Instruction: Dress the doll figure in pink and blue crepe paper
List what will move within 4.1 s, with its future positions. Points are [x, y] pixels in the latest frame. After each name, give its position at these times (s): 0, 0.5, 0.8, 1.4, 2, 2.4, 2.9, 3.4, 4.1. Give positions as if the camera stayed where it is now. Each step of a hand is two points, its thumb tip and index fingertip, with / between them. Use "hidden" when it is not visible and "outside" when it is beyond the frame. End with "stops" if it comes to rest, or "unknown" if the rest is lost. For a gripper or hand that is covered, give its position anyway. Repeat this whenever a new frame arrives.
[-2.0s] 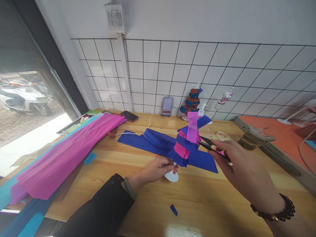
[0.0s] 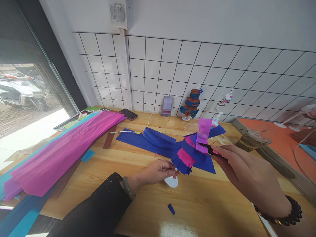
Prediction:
doll figure in pink and blue crepe paper: [190, 153] [190, 153] [190, 152] [188, 151] [187, 149] [187, 148] [180, 142] [184, 144] [184, 147]
small black snips: [212, 150] [211, 151] [211, 151] [210, 153] [229, 164] [210, 164] [200, 181] [204, 161] [197, 160]
small pink paper scrap: hidden hidden hidden hidden [198, 147] [192, 150] [187, 185] [199, 193] [199, 193]
left hand: [179, 174]/[177, 179] [179, 173]/[177, 179] [178, 174]/[177, 179] [178, 173]/[177, 178] [179, 171]/[176, 176] [178, 169]/[175, 175] [174, 163]/[173, 168] [176, 165]/[173, 170] [175, 166]/[178, 166]
right hand: [215, 156]/[214, 151] [216, 157]/[215, 151] [217, 158]/[214, 152] [216, 159]/[215, 153] [215, 163]/[216, 150] [194, 156]/[192, 156] [189, 181]/[197, 192] [197, 158]/[195, 135] [198, 157]/[189, 139]

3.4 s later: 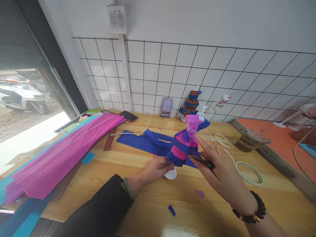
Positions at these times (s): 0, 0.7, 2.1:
small black snips: [202, 161] [196, 160] [217, 163]
left hand: [176, 166]/[173, 171] [175, 167]/[178, 167] [169, 163]/[165, 168]
right hand: [196, 158]/[193, 136] [197, 158]/[188, 140] [221, 169]/[219, 165]

